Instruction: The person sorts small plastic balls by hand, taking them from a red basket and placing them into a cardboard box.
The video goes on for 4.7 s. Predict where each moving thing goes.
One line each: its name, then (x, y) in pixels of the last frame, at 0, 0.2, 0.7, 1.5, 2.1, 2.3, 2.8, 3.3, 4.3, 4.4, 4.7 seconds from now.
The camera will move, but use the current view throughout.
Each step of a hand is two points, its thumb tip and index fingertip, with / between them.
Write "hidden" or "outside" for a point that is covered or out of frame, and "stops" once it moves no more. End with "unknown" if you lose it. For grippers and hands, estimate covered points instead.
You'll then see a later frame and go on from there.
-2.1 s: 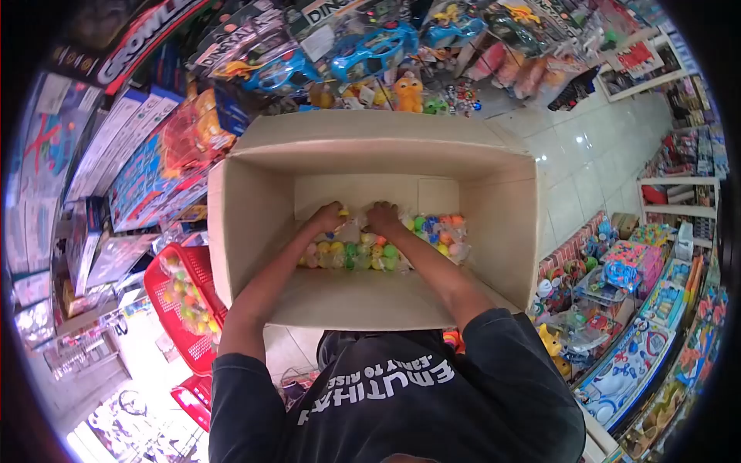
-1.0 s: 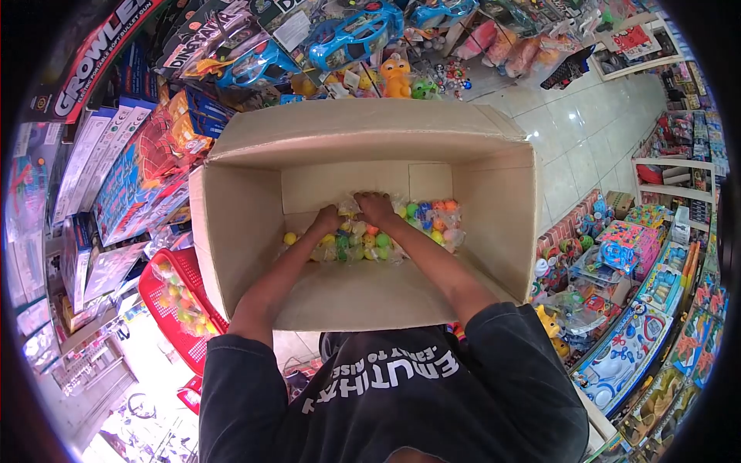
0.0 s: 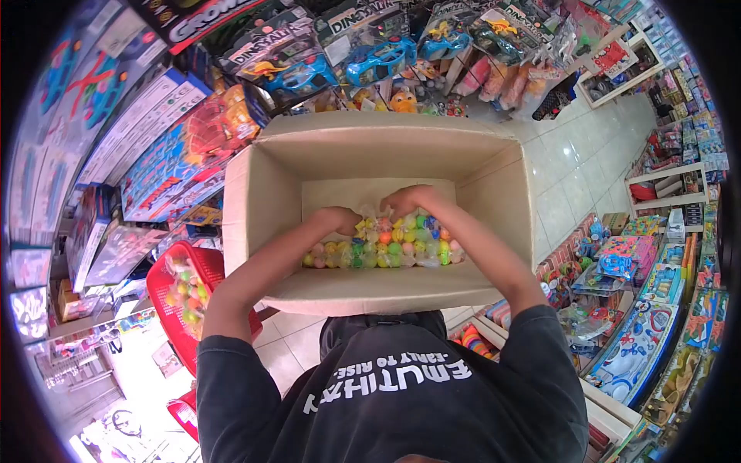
left hand: (349, 233)/(352, 224) (355, 254)/(355, 241) (357, 348)/(364, 337) (323, 356)/(323, 355) (277, 381)/(277, 372) (241, 388)/(243, 379) (192, 320)/(189, 312) (202, 295)/(194, 285) (178, 322)/(179, 315) stops
right hand: (392, 227)/(384, 209) (404, 248)/(391, 226) (456, 349)/(438, 337) (387, 314)/(389, 313) (292, 343)/(291, 341) (253, 338)/(253, 335) (184, 289)/(172, 279) (190, 274)/(183, 269) (183, 279)/(182, 268) (189, 268)/(188, 259) (181, 282)/(179, 273)

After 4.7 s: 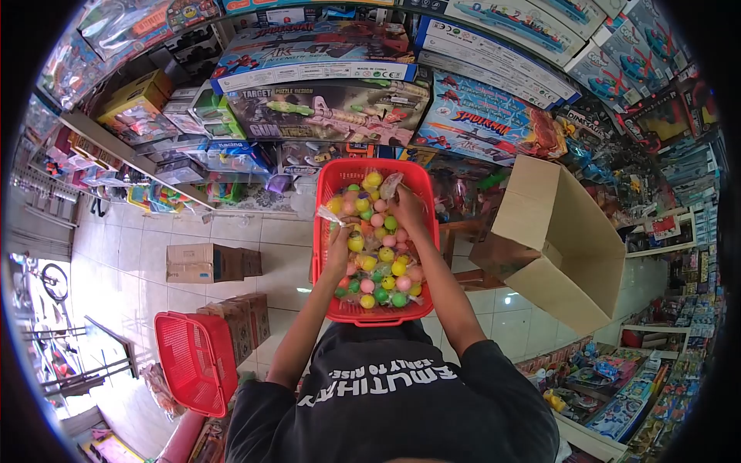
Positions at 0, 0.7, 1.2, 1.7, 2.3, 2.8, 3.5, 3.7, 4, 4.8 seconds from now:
clear bag of green balls: (389, 196) (408, 258) (487, 293) (546, 329) (597, 280) (540, 247) (510, 254) stops
knotted clear bag of yellow balls: (337, 228) (380, 254) (461, 286) (528, 317) (576, 240) (572, 221) (556, 224) (547, 222) (526, 227) (492, 243)
left hand: (349, 228)/(357, 223) (400, 254)/(406, 240) (484, 288)/(483, 271) (546, 325)/(546, 312) (592, 243)/(590, 237) (589, 218)/(585, 218) (574, 217)/(568, 219) (563, 214)/(558, 214) (541, 223)/(536, 223) (504, 242)/(497, 235)
right hand: (391, 199)/(394, 190) (413, 265)/(411, 257) (491, 310)/(495, 289) (546, 339)/(549, 331) (599, 283)/(598, 282) (546, 243)/(544, 241) (514, 254)/(513, 249) stops

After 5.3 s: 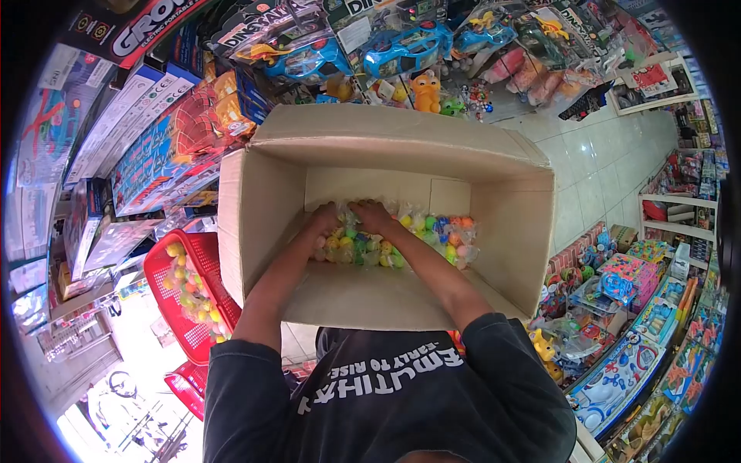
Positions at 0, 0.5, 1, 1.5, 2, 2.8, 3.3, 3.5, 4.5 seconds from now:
clear bag of pink and orange balls: hidden hidden hidden hidden hidden hidden (222, 328) (222, 325) (181, 335)
left hand: (343, 229)/(334, 214) (342, 222)/(337, 210) (351, 241)/(366, 222) (331, 346)/(336, 333) (321, 343)/(320, 340) (229, 384)/(228, 377) (231, 339)/(216, 325) (228, 331)/(216, 321) (186, 346)/(191, 334)
right hand: (358, 230)/(349, 204) (362, 230)/(352, 202) (375, 264)/(376, 244) (387, 365)/(393, 352) (388, 322)/(392, 317) (251, 348)/(254, 346) (225, 322)/(221, 317) (223, 318)/(221, 313) (177, 330)/(180, 326)

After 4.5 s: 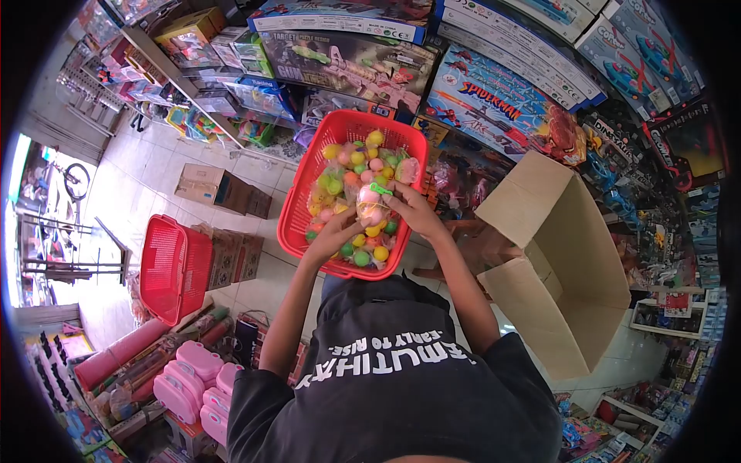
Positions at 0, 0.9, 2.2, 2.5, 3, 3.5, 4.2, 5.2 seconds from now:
clear bag of pink balls: (406, 171) (406, 171) (397, 170) (385, 177) (383, 194) (449, 234) (542, 326) (534, 243)
clear bag of pink and orange balls: (370, 205) (345, 206) (359, 182) (361, 183) (354, 191) (422, 231) (523, 312) (556, 243)
left hand: (369, 221)/(374, 215) (337, 196)/(337, 193) (358, 171)/(362, 168) (376, 191)/(379, 169) (372, 201)/(380, 194) (438, 239)/(448, 228) (534, 301)/(533, 293) (565, 236)/(564, 233)
right hand: (385, 198)/(381, 197) (379, 208)/(380, 198) (411, 163)/(410, 156) (390, 177)/(391, 169) (405, 189)/(407, 178) (439, 255)/(457, 242) (546, 328)/(547, 322) (539, 241)/(534, 236)

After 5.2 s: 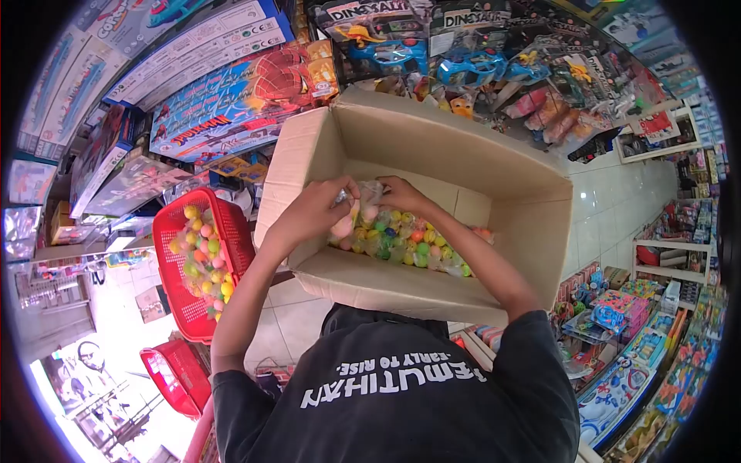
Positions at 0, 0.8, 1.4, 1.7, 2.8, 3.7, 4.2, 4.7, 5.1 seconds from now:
clear bag of pink balls: (370, 203) (364, 214) (358, 218) (358, 218) (356, 215) hidden hidden hidden hidden
clear bag of pink and orange balls: (343, 221) (346, 214) (346, 208) (344, 216) (343, 221) (347, 230) (350, 238) hidden hidden
left hand: (350, 204)/(353, 195) (351, 205)/(355, 199) (358, 200)/(354, 202) (349, 205)/(349, 201) (347, 206)/(349, 200) (385, 281)/(391, 247) (357, 322)/(356, 311) (321, 330)/(319, 325) (272, 345)/(271, 341)
right hand: (372, 198)/(370, 192) (364, 217)/(361, 204) (365, 222)/(362, 208) (363, 226)/(359, 208) (363, 216)/(361, 197) (474, 282)/(464, 264) (424, 350)/(414, 342) (388, 312)/(389, 312) (306, 311)/(311, 308)

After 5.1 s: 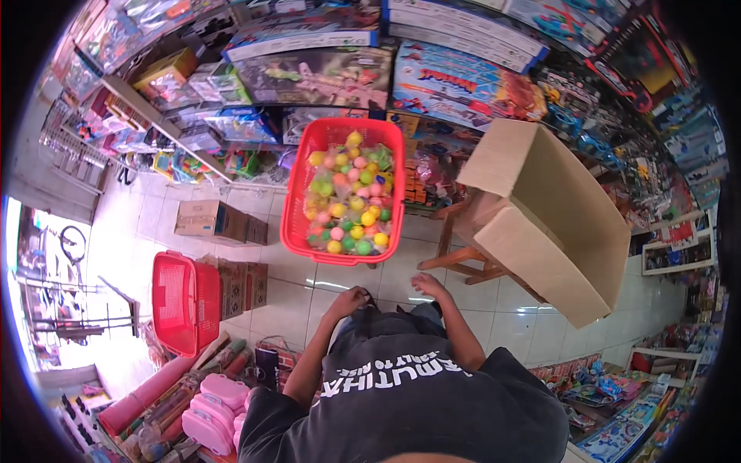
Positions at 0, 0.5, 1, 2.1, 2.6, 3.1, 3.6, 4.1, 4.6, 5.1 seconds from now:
clear bag of peach-pink balls: hidden hidden hidden (360, 172) (346, 160) (338, 176) (339, 178) (349, 186) stops
clear bag with green label: (381, 157) (381, 157) (381, 157) (381, 157) (377, 157) (372, 157) (373, 156) (369, 165) (365, 173) (359, 180)
left hand: (368, 300)/(364, 297) (336, 228)/(336, 226) (359, 213)/(351, 196) (368, 178)/(355, 161) (340, 166)/(335, 158) (336, 179)/(330, 174) (335, 179)/(336, 178) (348, 181)/(342, 177) (354, 175)/(351, 171) (345, 171)/(344, 168)
right hand: (411, 280)/(412, 282) (399, 217)/(398, 222) (372, 196)/(372, 186) (365, 168)/(365, 165) (368, 139)/(365, 141) (378, 165)/(378, 163) (382, 167)/(376, 154) (373, 164)/(363, 153) (358, 179)/(355, 171) (351, 184)/(348, 177)

